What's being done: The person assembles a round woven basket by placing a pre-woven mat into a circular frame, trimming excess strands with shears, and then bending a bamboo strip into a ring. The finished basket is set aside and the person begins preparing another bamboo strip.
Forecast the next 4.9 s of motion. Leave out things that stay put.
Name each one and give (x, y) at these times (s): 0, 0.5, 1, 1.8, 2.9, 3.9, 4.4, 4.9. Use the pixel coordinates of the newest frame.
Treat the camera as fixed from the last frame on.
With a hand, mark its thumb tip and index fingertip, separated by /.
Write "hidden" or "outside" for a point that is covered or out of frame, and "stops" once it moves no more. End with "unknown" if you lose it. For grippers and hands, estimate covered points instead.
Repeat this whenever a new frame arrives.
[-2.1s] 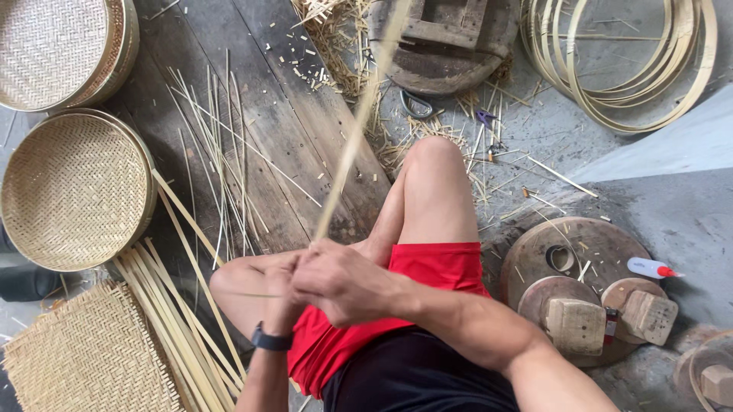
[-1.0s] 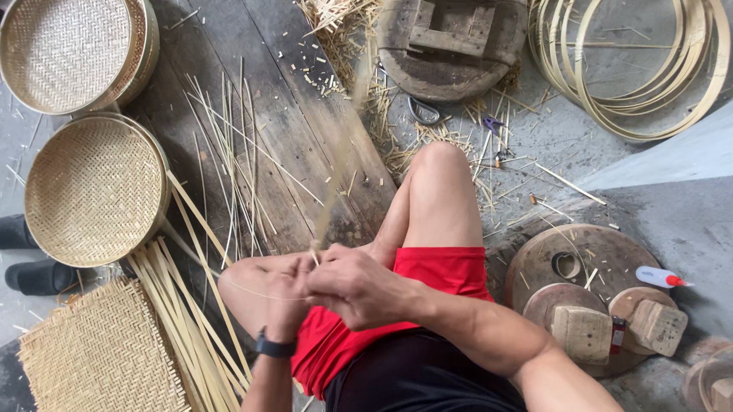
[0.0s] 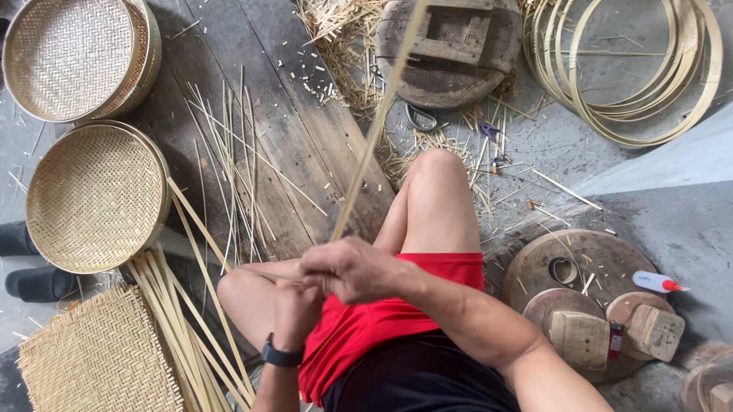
flexible bamboo rim strip: (338, 232) (200, 208) (236, 231) (288, 265) (301, 234) (306, 232) (328, 231) (314, 219)
thin bamboo binding strip: (298, 267) (313, 249) (302, 229) (284, 197) (342, 261) (334, 265) (379, 300) (366, 258)
left hand: (316, 276)/(323, 274) (188, 239)/(189, 237) outside (300, 264)/(288, 249) (298, 242)/(299, 238) (309, 241)/(302, 244) (320, 242)/(318, 233) (313, 230)/(308, 221)
right hand: (309, 278)/(312, 274) (337, 241)/(327, 240) (294, 278)/(290, 274) (288, 241)/(293, 235) (333, 237)/(322, 239) (329, 235)/(323, 231) (337, 235)/(346, 254) (359, 252)/(362, 261)

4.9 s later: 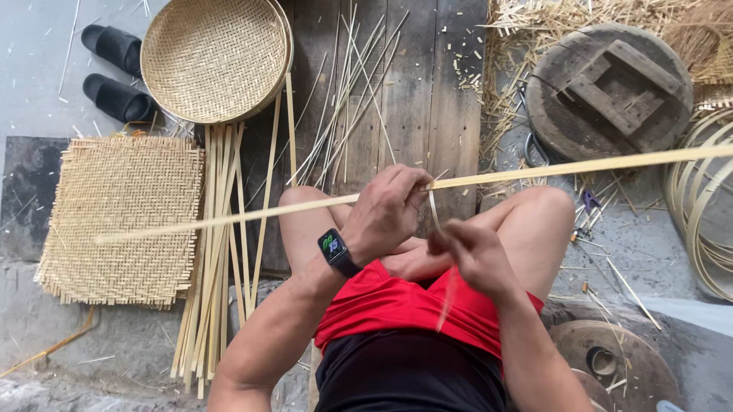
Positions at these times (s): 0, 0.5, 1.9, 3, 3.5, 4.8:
flexible bamboo rim strip: (433, 185) (422, 219) (395, 230) (406, 213) (400, 216) (423, 111)
thin bamboo binding strip: hidden hidden (640, 129) (461, 213) (446, 230) (636, 147)
left hand: (425, 194)/(427, 183) (418, 224)/(420, 215) (103, 92)/(126, 85) (411, 183)/(401, 189) (412, 199)/(410, 215) (288, 125)/(303, 143)
right hand: (441, 237)/(435, 246) (530, 141)/(508, 147) (643, 94)/(648, 63) (444, 194)/(434, 182) (455, 211)/(421, 197) (730, 90)/(678, 89)

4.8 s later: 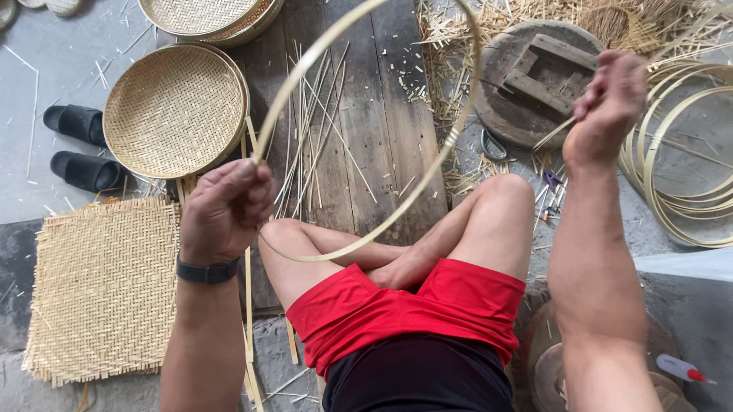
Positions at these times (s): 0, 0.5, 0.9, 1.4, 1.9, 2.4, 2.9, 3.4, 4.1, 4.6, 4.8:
flexible bamboo rim strip: (366, 128) (387, 173) (366, 159) (395, 121) (395, 130) (441, 170) (396, 173) (451, 184) (412, 123) (451, 160) (392, 151)
thin bamboo binding strip: (567, 124) (486, 141) (490, 122) (395, 194) (392, 213) (392, 214) (373, 149) (378, 173) (384, 208) (387, 204) (388, 202)
left hand: (244, 164)/(262, 177) (205, 193)/(227, 198) (236, 204)/(258, 211) (363, 209)/(373, 203) (367, 215)/(378, 207) (396, 232)/(403, 235) (401, 222)/(404, 217) (421, 252)/(427, 250) (372, 197)/(380, 204) (393, 228)/(400, 212) (382, 220)/(391, 204)
right hand: (626, 61)/(588, 68) (489, 147)/(463, 156) (511, 134)/(475, 139) (406, 216)/(406, 199) (404, 218)/(404, 217) (387, 198)/(390, 197) (387, 197)/(392, 194) (406, 182)/(412, 197) (409, 238)/(402, 240) (381, 201)/(377, 206) (392, 218)/(388, 207)

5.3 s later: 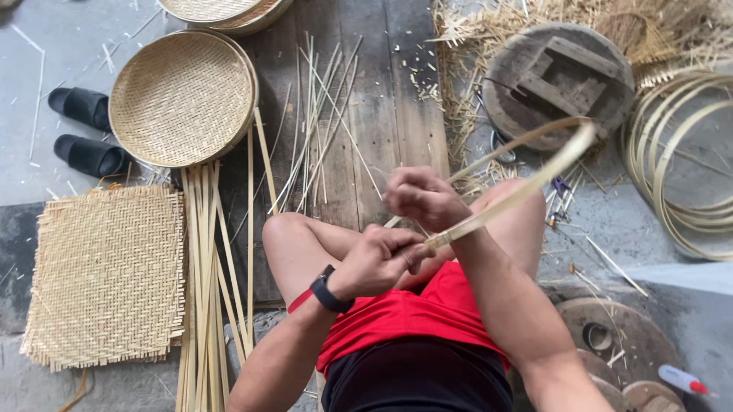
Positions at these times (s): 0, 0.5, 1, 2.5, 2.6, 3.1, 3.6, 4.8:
flexible bamboo rim strip: (487, 185) (403, 142) (483, 200) (385, 110) (343, 149) (276, 237) (291, 259) (302, 183)
thin bamboo binding strip: hidden hidden hidden (375, 195) (373, 198) (412, 201) (409, 190) hidden
left hand: (419, 251)/(421, 254) (395, 221)/(400, 214) (427, 262)/(428, 270) (363, 204)/(364, 191) (358, 194)/(355, 180) (380, 186)/(388, 182) (392, 180)/(401, 189) (420, 206)/(423, 227)
right hand: (408, 190)/(407, 202) (400, 215)/(395, 208) (386, 202)/(386, 210) (379, 184)/(378, 181) (383, 190)/(386, 189) (400, 192)/(394, 187) (408, 192)/(413, 193) (411, 174)/(419, 181)

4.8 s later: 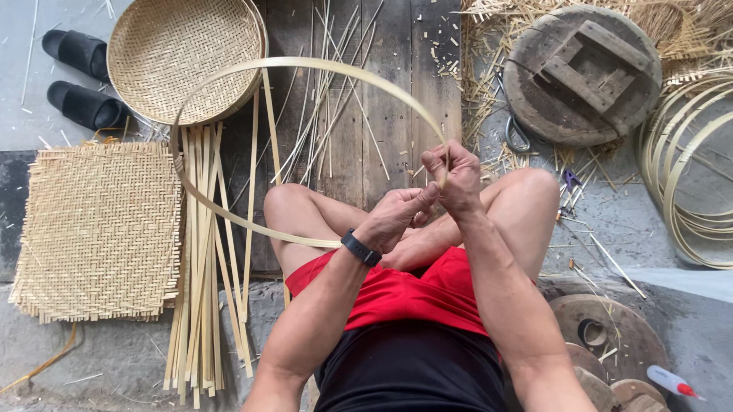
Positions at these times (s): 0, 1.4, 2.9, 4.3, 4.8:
flexible bamboo rim strip: (309, 152) (409, 139) (519, 177) (581, 97) (581, 97)
left hand: (430, 187)/(430, 210) (273, 131)/(289, 140) (354, 129)/(365, 168) (349, 145)/(300, 124) (337, 129)/(273, 119)
right hand: (424, 153)/(431, 162) (565, 90)/(529, 104) (528, 50)/(553, 71) (520, 170)/(523, 166) (522, 178)/(525, 174)

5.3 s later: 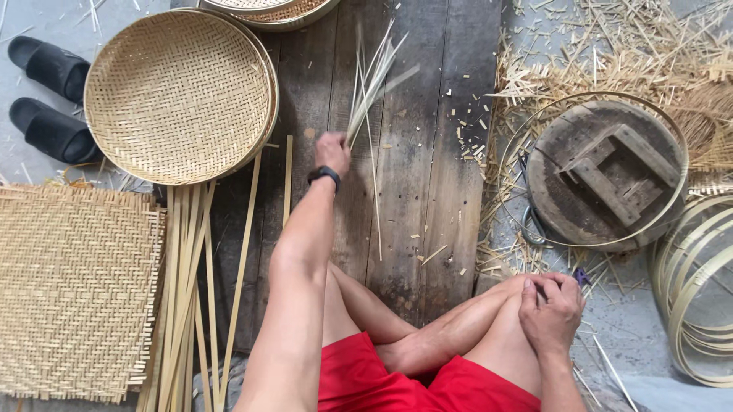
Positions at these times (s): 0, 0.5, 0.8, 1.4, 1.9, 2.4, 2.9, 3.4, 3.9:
bunch of thin bamboo slivers: (369, 92) (337, 119) stops
long flat bamboo strip: (286, 206) (286, 206) (286, 206) (286, 206) (286, 206) (273, 252) (485, 244) (461, 242) (426, 227)
thin bamboo slivers: hidden hidden hidden hidden (381, 281) (321, 352) (483, 283) (479, 280) (457, 289)
pile of flat bamboo strips: (183, 300) (183, 300) (183, 300) (183, 300) (183, 300) (183, 300) (187, 316) (186, 322) (192, 308)
left hand: (349, 142)/(350, 132) (368, 197)/(365, 198) (330, 178)/(318, 180) (345, 200)/(347, 192) (281, 302)/(272, 291) (290, 344)/(295, 331) (192, 374)/(181, 370) (222, 379)/(217, 383) (180, 397)/(170, 393)
right hand: (527, 284)/(532, 280) (512, 274)/(517, 273) (519, 279)/(522, 278) (520, 273)/(523, 268) (389, 284)/(390, 280) (327, 371)/(319, 352) (465, 275)/(450, 268) (454, 282)/(439, 296) (431, 296)/(422, 305)

